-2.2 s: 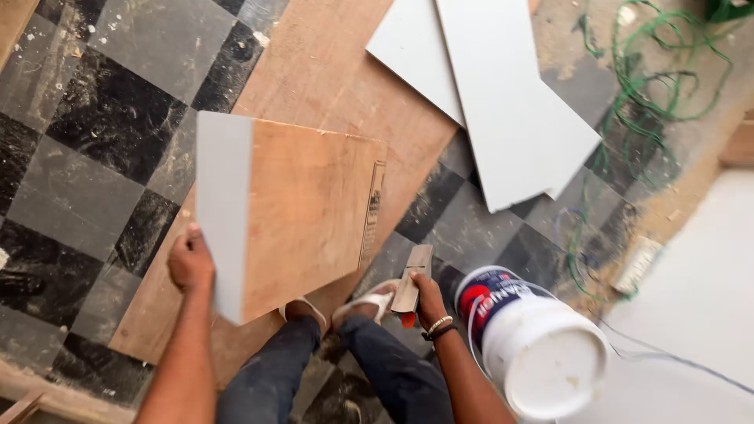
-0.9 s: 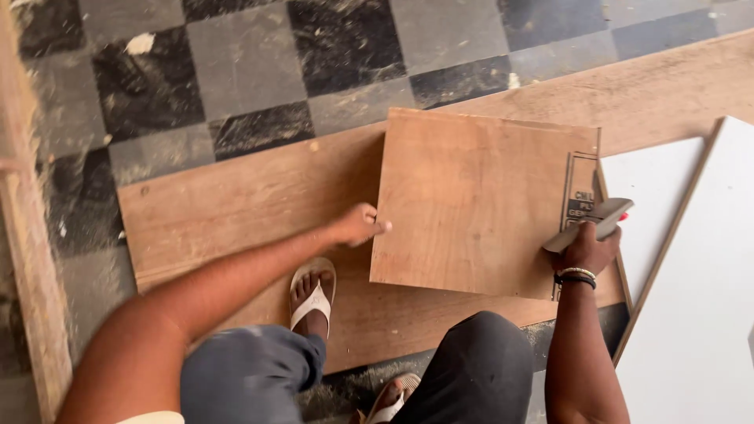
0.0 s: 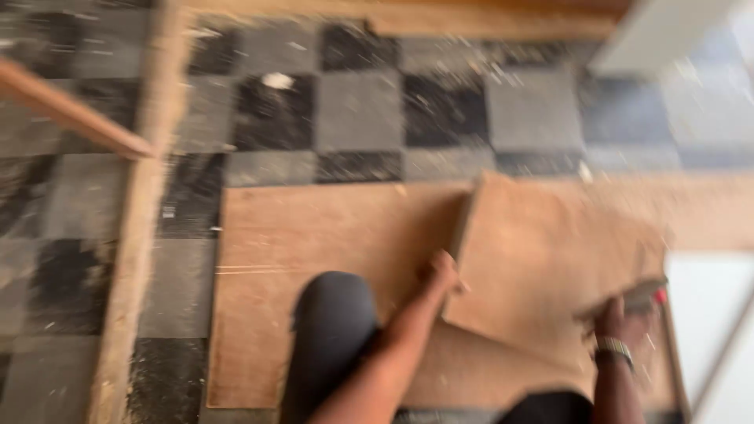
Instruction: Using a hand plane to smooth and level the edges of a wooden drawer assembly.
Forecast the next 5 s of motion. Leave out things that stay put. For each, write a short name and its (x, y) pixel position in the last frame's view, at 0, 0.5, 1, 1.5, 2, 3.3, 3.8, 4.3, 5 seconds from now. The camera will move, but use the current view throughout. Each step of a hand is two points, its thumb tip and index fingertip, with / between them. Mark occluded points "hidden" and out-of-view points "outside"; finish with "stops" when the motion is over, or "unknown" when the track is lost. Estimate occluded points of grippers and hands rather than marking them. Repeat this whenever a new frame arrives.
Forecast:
plywood drawer box: (554, 277) (558, 250) (582, 279) (584, 267) (571, 246) (516, 244) stops
hand plane with red knob: (624, 303) (535, 294) (526, 313) (530, 312) (487, 315) (548, 272) (559, 280) (585, 333) (557, 287)
left hand: (466, 292)/(442, 264) (489, 306)/(462, 279) (515, 297)/(501, 280) (498, 256)/(494, 252) (512, 218)/(496, 225) (270, 240)/(248, 233) (279, 240)/(256, 232) (292, 231)/(267, 222) (299, 229)/(276, 220)
right hand: (616, 298)/(654, 302) (498, 274)/(514, 266) (508, 322)/(528, 311) (507, 310)/(526, 314) (474, 326)/(486, 318) (547, 274)/(551, 269) (551, 303)/(557, 292) (581, 317)/(582, 329) (544, 294)/(557, 287)

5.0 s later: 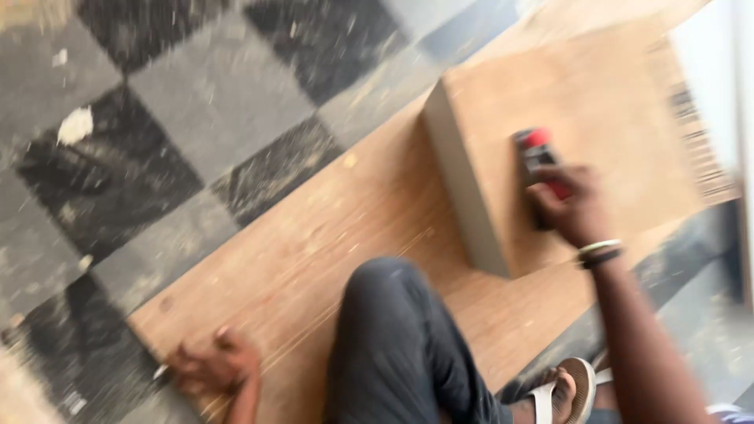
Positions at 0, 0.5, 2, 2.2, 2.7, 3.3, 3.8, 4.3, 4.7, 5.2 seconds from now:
plywood drawer box: (583, 141) (583, 141) (560, 99) (550, 109) (560, 111) (559, 117) (567, 120) (545, 113) (568, 108) (557, 117)
hand plane with red knob: (542, 174) (530, 143) (545, 210) (553, 273) (411, 98) (549, 288) (401, 74) (554, 294) (413, 89) (560, 290)
left hand: (224, 322)/(188, 337) (235, 302)/(211, 308) (398, 95)/(384, 84) (398, 112)/(386, 103) (386, 109)/(396, 115) (395, 110)/(407, 110) (392, 109)/(403, 116) (394, 108)/(406, 110) (394, 105)/(402, 109) (399, 106)/(410, 109)
right hand: (535, 191)/(542, 174) (523, 160)/(536, 141) (552, 235)/(546, 215) (561, 299)/(554, 275) (412, 119)/(415, 107) (551, 314)/(546, 295) (397, 90)/(400, 81) (556, 321)/(552, 302) (416, 111)/(417, 99) (562, 318)/(560, 300)

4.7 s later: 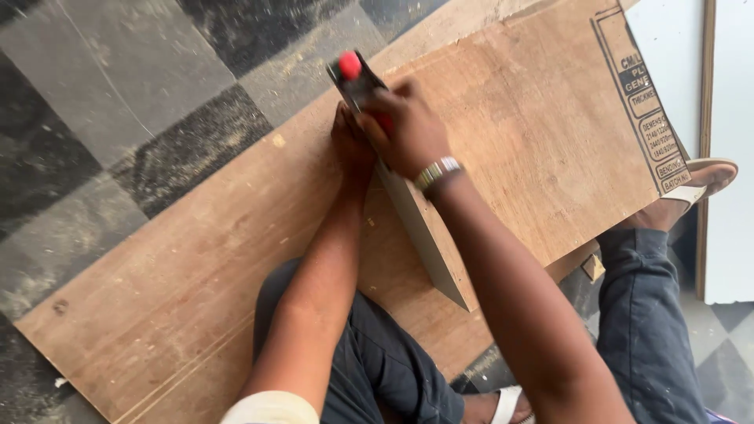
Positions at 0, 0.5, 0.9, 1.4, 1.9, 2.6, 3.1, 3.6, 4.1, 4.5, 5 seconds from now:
hand plane with red knob: (363, 94) (490, 335) (408, 185) (433, 218) (467, 300) (454, 260) (396, 139) (449, 240) (376, 90) (374, 83) (406, 162)
right hand: (363, 120)/(367, 107) (486, 366)/(488, 347) (409, 210)/(407, 187) (430, 245)/(429, 217) (463, 329)/(464, 310) (450, 291)/(450, 266) (394, 165)/(395, 146) (442, 265)/(441, 238) (371, 117)/(375, 103) (375, 111)/(383, 102) (395, 185)/(401, 166)

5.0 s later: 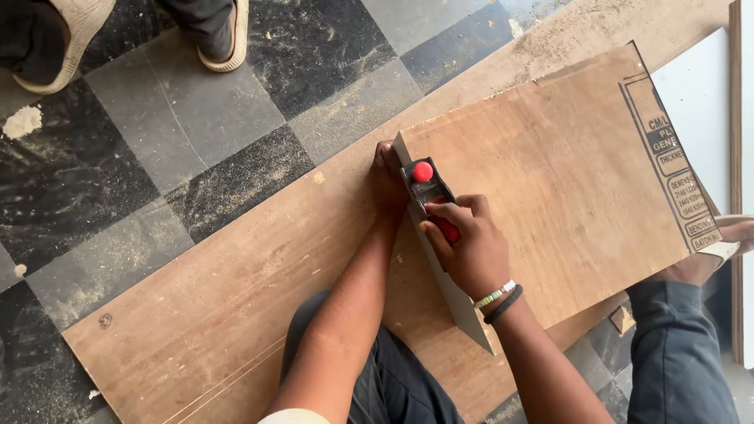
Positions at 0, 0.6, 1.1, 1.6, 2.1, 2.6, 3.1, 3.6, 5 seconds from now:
plywood drawer box: (556, 194) (547, 174) (538, 187) (541, 192) (550, 188) (543, 179) (568, 187) (544, 146) (500, 173)
hand plane with red knob: (434, 203) (462, 256) (486, 274) (512, 362) (404, 108) (525, 204) (630, 379) (618, 390) (613, 365)
left hand: (386, 143)/(398, 146) (391, 148)/(402, 146) (386, 147)/(397, 146) (390, 143)/(403, 148) (387, 140)/(400, 141) (389, 135)/(403, 139) (546, 278)/(538, 211) (461, 266)/(484, 234) (583, 249)/(593, 203)
right hand: (423, 224)/(429, 205) (461, 288)/(460, 256) (477, 302)/(482, 280) (503, 397)/(509, 369) (392, 133)/(403, 119) (526, 215)/(520, 208) (676, 403)/(613, 365) (654, 410)/(602, 373) (601, 381)/(616, 363)

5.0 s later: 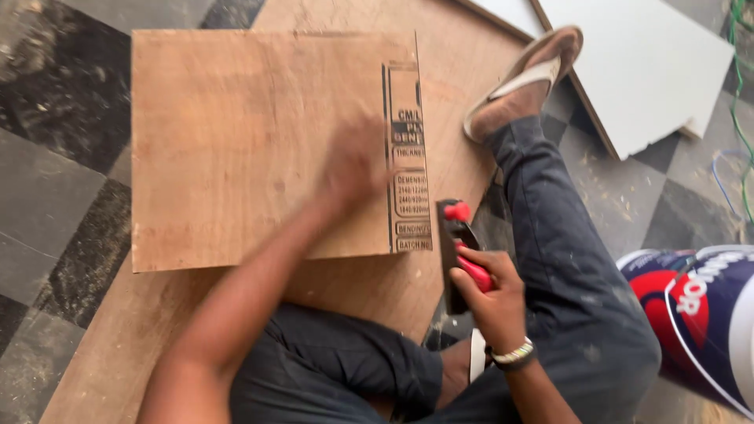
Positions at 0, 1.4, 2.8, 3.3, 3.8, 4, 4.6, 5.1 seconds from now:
plywood drawer box: (280, 147) (281, 169) (277, 167) (285, 186) (271, 170) (270, 169) (281, 185) (289, 182)
hand plane with red knob: (461, 253) (421, 143) (441, 291) (403, 38) (428, 260) (430, 260) (397, 36) (440, 278)
left hand: (399, 167)/(382, 123) (359, 49)/(336, 32) (356, 53)/(336, 46) (351, 71)/(336, 67) (347, 57)/(332, 51) (349, 53)/(333, 47) (346, 63)/(333, 58) (357, 67)/(341, 60)
right hand: (455, 274)/(464, 250) (416, 158)/(430, 156) (431, 313)/(442, 295) (392, 47)/(399, 44) (417, 273)/(431, 261) (420, 276)/(429, 264) (385, 45)/(394, 40) (430, 300)/(437, 287)

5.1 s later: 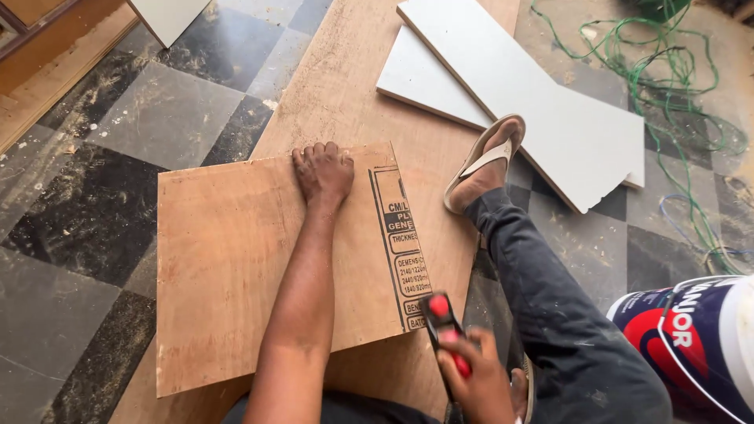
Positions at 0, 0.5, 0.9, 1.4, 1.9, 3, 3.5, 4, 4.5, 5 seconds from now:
hand plane with red knob: (448, 338) (384, 130) (423, 256) (407, 215) (395, 187) (389, 169) (437, 297) (371, 131) (451, 349) (378, 136)
right hand: (442, 362)/(446, 348) (375, 143)/(380, 138) (417, 273)/(421, 261) (402, 227)/(409, 221) (390, 198)/(398, 189) (382, 178)/(389, 175) (433, 314)/(439, 303) (363, 137)/(369, 133) (444, 368)/(449, 348) (370, 145)/(376, 141)

